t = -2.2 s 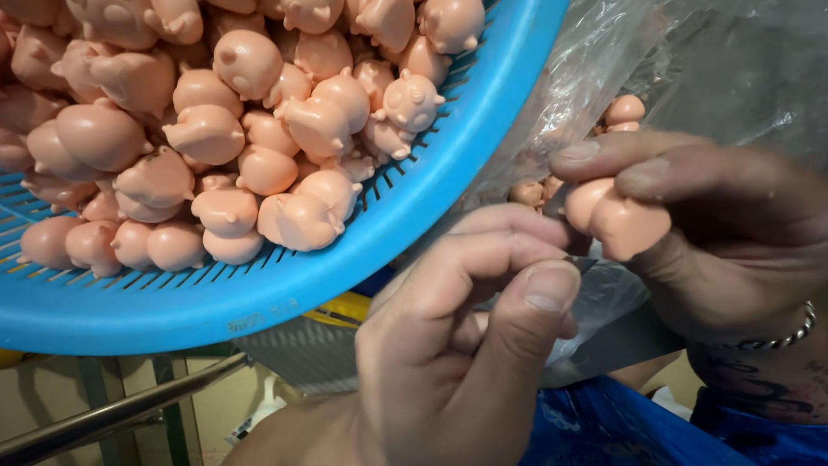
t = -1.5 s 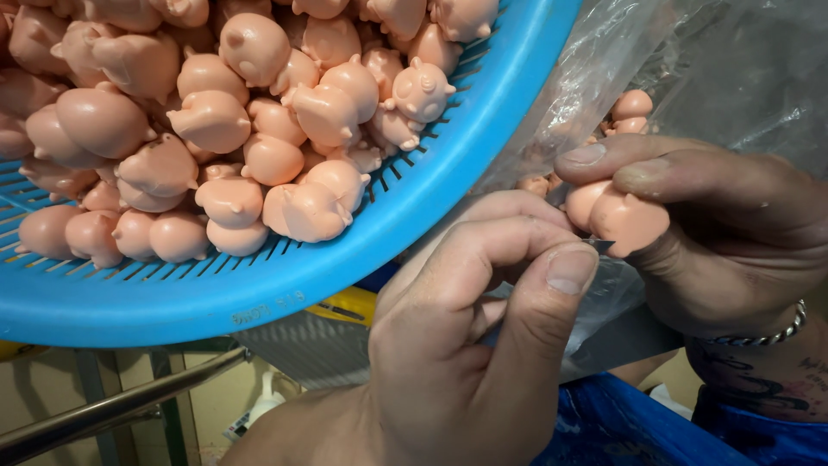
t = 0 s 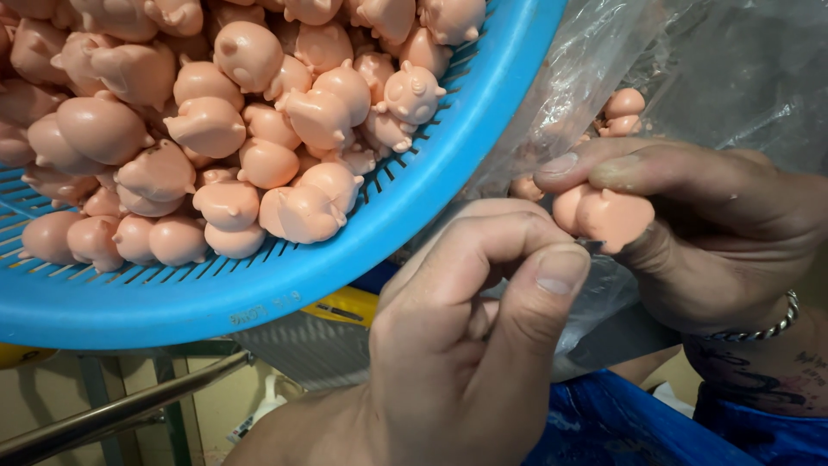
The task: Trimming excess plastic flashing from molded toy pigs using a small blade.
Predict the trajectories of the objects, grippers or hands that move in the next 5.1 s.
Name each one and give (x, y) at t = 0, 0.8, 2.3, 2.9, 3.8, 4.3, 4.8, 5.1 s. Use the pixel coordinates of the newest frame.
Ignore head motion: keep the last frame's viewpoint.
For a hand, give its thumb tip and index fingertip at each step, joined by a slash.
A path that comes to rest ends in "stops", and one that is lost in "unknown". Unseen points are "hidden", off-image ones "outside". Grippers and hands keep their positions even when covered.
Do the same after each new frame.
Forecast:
pink plastic toy pig: (604, 216) (600, 217) (630, 225) (628, 243) stops
small craft knife: (585, 245) hidden (579, 244) (582, 254) (586, 255) (590, 257) (596, 260) (598, 262)
left hand: (568, 268)/(570, 253) (590, 286)/(592, 277) (558, 274)/(572, 261) (563, 274)/(573, 271) (569, 273)/(574, 273) (574, 273)/(578, 278) (578, 282)/(582, 281) (581, 281)/(583, 273)
right hand: (602, 234)/(603, 184) (585, 237)/(573, 197) (717, 241)/(611, 197) (614, 277)/(615, 219) (608, 287)/(604, 228) (607, 281)/(599, 225) (613, 276)/(597, 224) (609, 285)/(596, 226)

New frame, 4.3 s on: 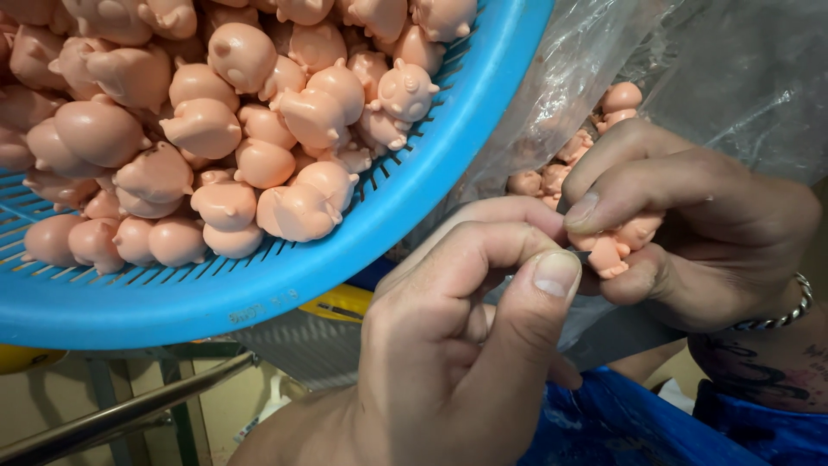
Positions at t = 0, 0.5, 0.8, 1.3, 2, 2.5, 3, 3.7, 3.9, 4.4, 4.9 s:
pink plastic toy pig: (617, 241) (618, 240) (618, 240) (619, 241) (619, 240) (619, 240) (617, 239) (634, 239) (641, 248) (647, 256) (622, 228)
small craft knife: (577, 255) (583, 258) (586, 260) (587, 261) (592, 271) (590, 268) (588, 269) (593, 287) (594, 290) (594, 300) (586, 280)
left hand: (560, 272)/(567, 276) (565, 281)/(571, 280) (567, 279)/(572, 272) (569, 283)/(573, 270) (576, 294)/(579, 272) (575, 290)/(574, 267) (572, 293)/(574, 268) (572, 300)/(579, 292) (571, 307)/(583, 288) (566, 315)/(586, 290) (561, 302)/(569, 290)
right hand: (600, 278)/(592, 222) (605, 274)/(589, 222) (601, 283)/(589, 223) (601, 276)/(593, 222) (605, 278)/(594, 216) (602, 274)/(592, 218) (597, 270)/(593, 216) (635, 297)/(611, 213) (646, 298)/(617, 216) (663, 294)/(633, 227) (620, 278)/(645, 223)

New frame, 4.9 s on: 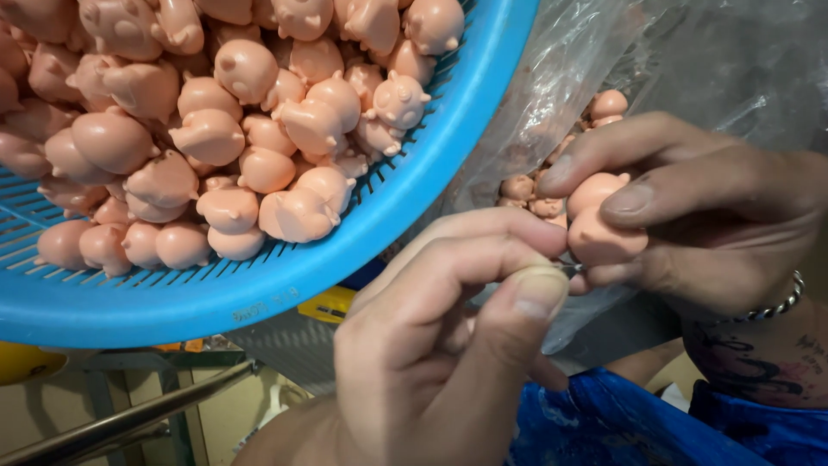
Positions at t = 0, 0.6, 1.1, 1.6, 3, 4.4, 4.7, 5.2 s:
pink plastic toy pig: (605, 223) (586, 231) (579, 230) (578, 229) (576, 226) (578, 226) (586, 225) (590, 227)
left hand: (543, 290)/(552, 280) (544, 276)/(549, 277) (545, 276)/(545, 271) (552, 280)/(548, 269) (562, 284)/(559, 264) (566, 287)/(566, 273) (554, 282)/(554, 266) (541, 283)/(543, 254)
right hand: (606, 272)/(626, 217) (589, 266)/(613, 215) (585, 262)/(601, 216) (584, 262)/(597, 219) (591, 259)/(595, 223) (586, 254)/(600, 214) (604, 272)/(617, 205) (627, 258)/(639, 270)

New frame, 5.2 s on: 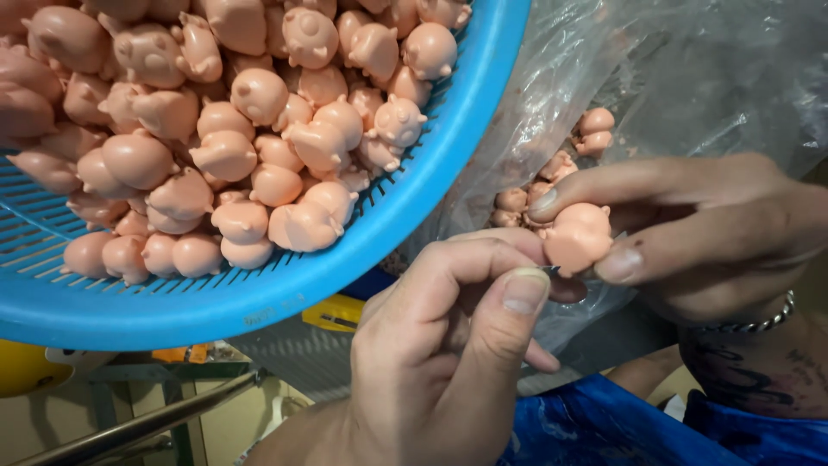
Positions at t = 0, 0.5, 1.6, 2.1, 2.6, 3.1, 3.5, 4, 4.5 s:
pink plastic toy pig: (577, 238) (581, 238) (575, 261) (626, 219) (607, 232) (606, 247) stops
small craft knife: (549, 269) (540, 266) (527, 267) (555, 274) (523, 298) (540, 298) (544, 293) stops
left hand: (527, 291)/(530, 265) (524, 288)/(527, 261) (505, 292)/(509, 262) (542, 291)/(540, 276) (595, 282)/(588, 280) (592, 286)/(590, 283) (588, 283)/(592, 280) (594, 279)/(594, 271) (587, 287)/(588, 274)
right hand: (613, 268)/(623, 279) (628, 272)/(667, 235) (623, 287)/(623, 237) (676, 194)/(630, 159) (651, 246)/(602, 174) (647, 263)/(594, 201) (644, 265)/(590, 199) (643, 267)/(584, 197) (637, 266)/(584, 200)

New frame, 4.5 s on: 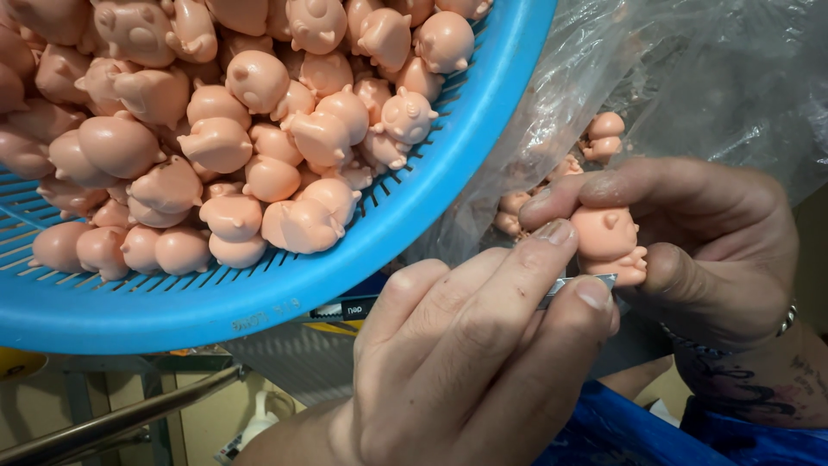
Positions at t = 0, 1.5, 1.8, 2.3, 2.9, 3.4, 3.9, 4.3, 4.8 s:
pink plastic toy pig: (608, 243) (596, 244) (592, 243) (594, 246) (594, 243) (574, 252) stops
small craft knife: (551, 290) (547, 281) (540, 276) (589, 268) (563, 265) (540, 263) (540, 261) (544, 263) (545, 265)
left hand: (596, 287)/(599, 274) (601, 299)/(595, 271) (595, 295)/(591, 270) (598, 295)/(595, 272) (546, 316)/(555, 282) (528, 281)/(535, 258) stops
right hand: (645, 267)/(591, 197) (627, 270)/(580, 197) (635, 262)/(566, 192) (640, 266)/(568, 195) (654, 258)/(574, 186) (623, 273)/(560, 200) (625, 273)/(558, 200) (631, 264)/(551, 203) (624, 272)/(552, 203)

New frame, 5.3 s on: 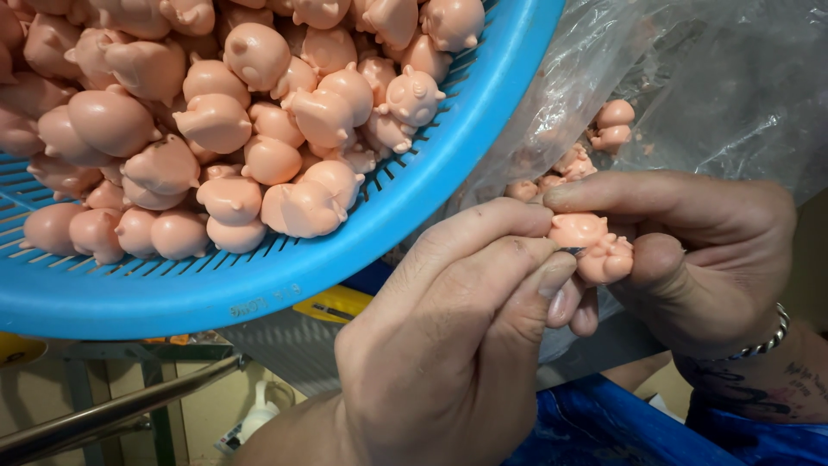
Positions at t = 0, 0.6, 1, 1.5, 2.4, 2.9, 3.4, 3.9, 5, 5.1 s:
pink plastic toy pig: (591, 246) (592, 245) (592, 245) (589, 242) (586, 243) (586, 244) (589, 246) (591, 246) (625, 176) (621, 171)
small craft knife: (571, 251) (573, 252) (574, 252) (565, 251) (563, 252) (566, 254) (566, 256) (571, 257) (616, 329) hidden
left hand: (554, 272)/(567, 245) (556, 279)/(568, 245) (552, 277)/(554, 244) (547, 279)/(557, 244) (543, 287)/(554, 248) (537, 289)/(554, 256) (546, 281)/(559, 257) (547, 284)/(563, 262) (590, 355)/(586, 318) (605, 362)/(598, 334)
right hand: (648, 266)/(562, 193) (649, 264)/(566, 192) (647, 258)/(566, 193) (645, 259)/(570, 188) (638, 266)/(569, 189) (637, 266)/(569, 189) (637, 263)/(569, 194) (636, 265)/(569, 192) (621, 212)/(647, 149) (604, 207)/(612, 136)

